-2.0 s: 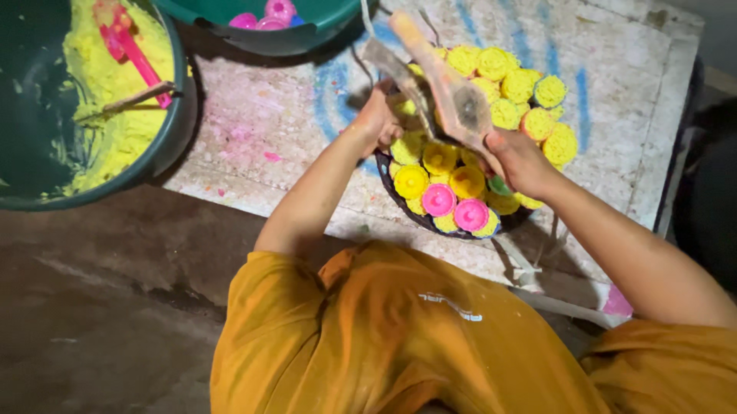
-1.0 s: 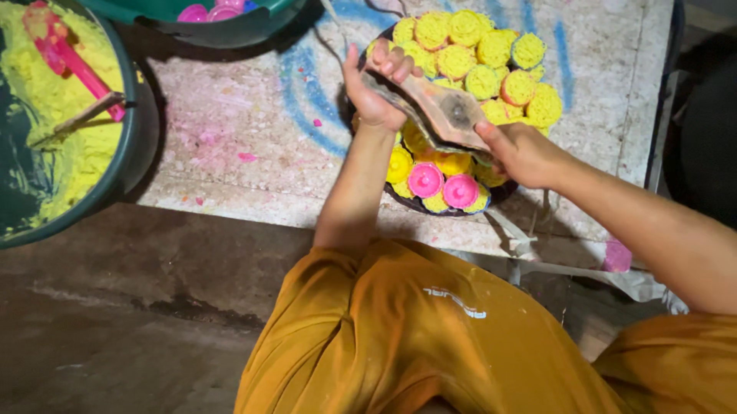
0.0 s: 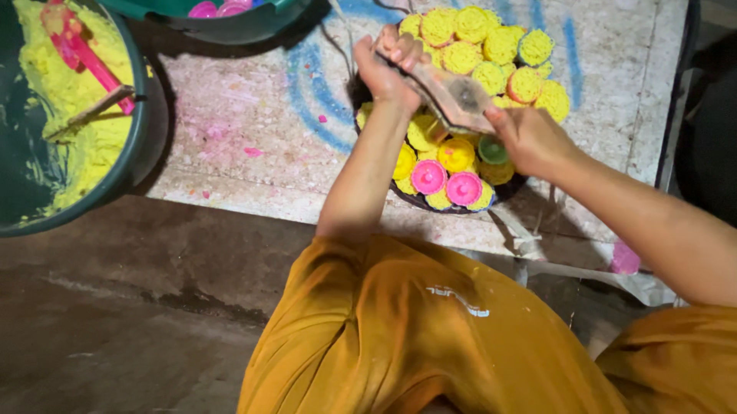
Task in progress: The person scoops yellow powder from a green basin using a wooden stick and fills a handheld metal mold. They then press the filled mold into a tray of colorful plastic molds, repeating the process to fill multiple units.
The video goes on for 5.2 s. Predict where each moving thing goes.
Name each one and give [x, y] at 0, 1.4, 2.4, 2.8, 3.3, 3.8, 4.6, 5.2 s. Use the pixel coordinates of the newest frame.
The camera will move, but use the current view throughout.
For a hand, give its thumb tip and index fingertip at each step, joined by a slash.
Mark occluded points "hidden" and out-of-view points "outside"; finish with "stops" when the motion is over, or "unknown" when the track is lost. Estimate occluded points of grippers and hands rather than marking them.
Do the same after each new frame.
wooden hand press with metal cylinder: [454, 98] [448, 119] outside outside outside outside outside outside
flat wooden stick: [90, 112] [90, 112] [90, 112] [90, 112] hidden hidden outside outside
left hand: [366, 30]/[386, 47] [403, 158]/[406, 86] [53, 289]/[34, 258] outside outside outside [1, 145]/outside [17, 164]/outside
right hand: [481, 115]/[492, 140] [499, 168]/[510, 152] [98, 253]/[87, 201] outside [36, 91]/[49, 81] [114, 128]/[119, 120] outside outside

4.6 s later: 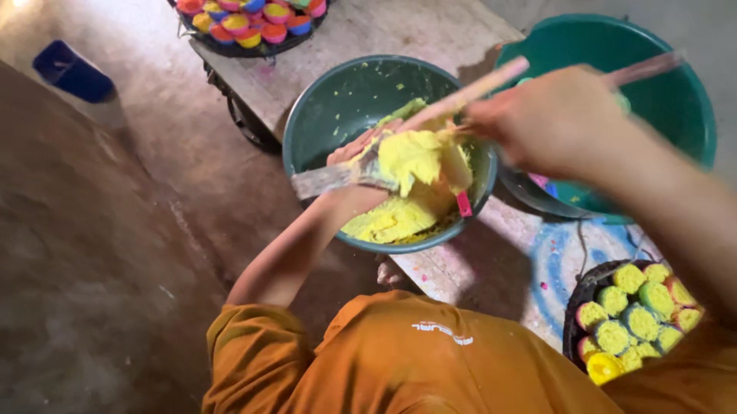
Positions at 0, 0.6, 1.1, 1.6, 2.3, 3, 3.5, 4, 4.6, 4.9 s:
wooden hand press with metal cylinder: [386, 159] [375, 162] [364, 154] [360, 157] [368, 156] [385, 156] [369, 146] [323, 122] [372, 110] [367, 104]
flat wooden stick: [553, 98] [560, 146] [529, 153] [529, 186] [561, 162] [495, 197] [549, 163] [447, 154] [430, 141] [415, 180]
left hand: [399, 164]/[397, 127] [393, 178]/[395, 141] [385, 173]/[383, 143] [373, 163]/[365, 126] [388, 166]/[392, 140] [394, 162]/[394, 125] [385, 151]/[365, 93] [358, 131]/[325, 87] [385, 121]/[349, 55] [361, 97]/[331, 42]
right hand: [503, 147]/[500, 139] [513, 164]/[500, 152] [502, 167]/[487, 158] [493, 198]/[480, 179] [513, 180]/[502, 163] [447, 181]/[440, 161] [509, 176]/[501, 167] [484, 183]/[464, 156] [445, 166]/[441, 155] [439, 196]/[427, 177]

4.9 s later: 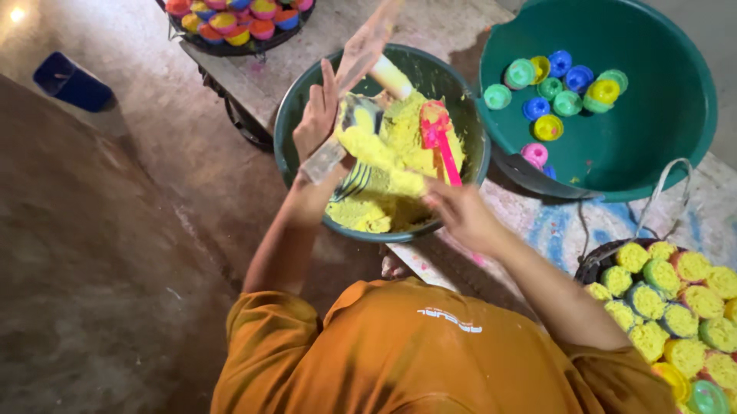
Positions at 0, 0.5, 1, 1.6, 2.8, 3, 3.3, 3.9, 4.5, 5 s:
wooden hand press with metal cylinder: [359, 113] [334, 104] [314, 108] [690, 379] [668, 368] [634, 349] [628, 335] [627, 329] [641, 337] [644, 344]
flat wooden stick: [412, 184] [425, 142] [407, 175] [383, 156] stops
left hand: [354, 107]/[321, 56] [354, 138]/[346, 107] [340, 146]/[340, 134] [619, 375]/[643, 350] [606, 265]/[632, 270] [575, 253]/[588, 256] [577, 242]/[593, 249] [577, 236]/[596, 245] [593, 239]/[608, 251] [579, 295]/[576, 297]
right hand: [435, 197]/[422, 179] [440, 162]/[438, 138] [442, 169]/[445, 113] outside outside [671, 391]/[624, 411] [659, 381]/[629, 395] [656, 370]/[630, 397] [662, 372]/[641, 410] [688, 398]/[638, 394]

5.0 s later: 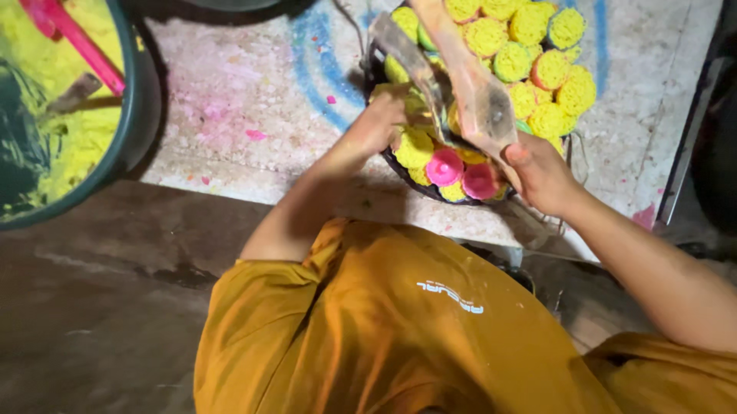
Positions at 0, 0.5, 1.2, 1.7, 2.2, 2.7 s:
wooden hand press with metal cylinder: [474, 113] [516, 132] [519, 109] [521, 105] [517, 102] [531, 115]
left hand: [403, 97]/[413, 93] [405, 36]/[477, 25] [437, 29]/[453, 47] [438, 25]/[454, 41] [439, 17]/[457, 37] [438, 39]/[487, 54]
right hand: [519, 153]/[493, 164] [569, 156]/[531, 191] [550, 127]/[557, 158] [555, 125]/[560, 151] [560, 120]/[558, 143] [575, 132]/[566, 165]

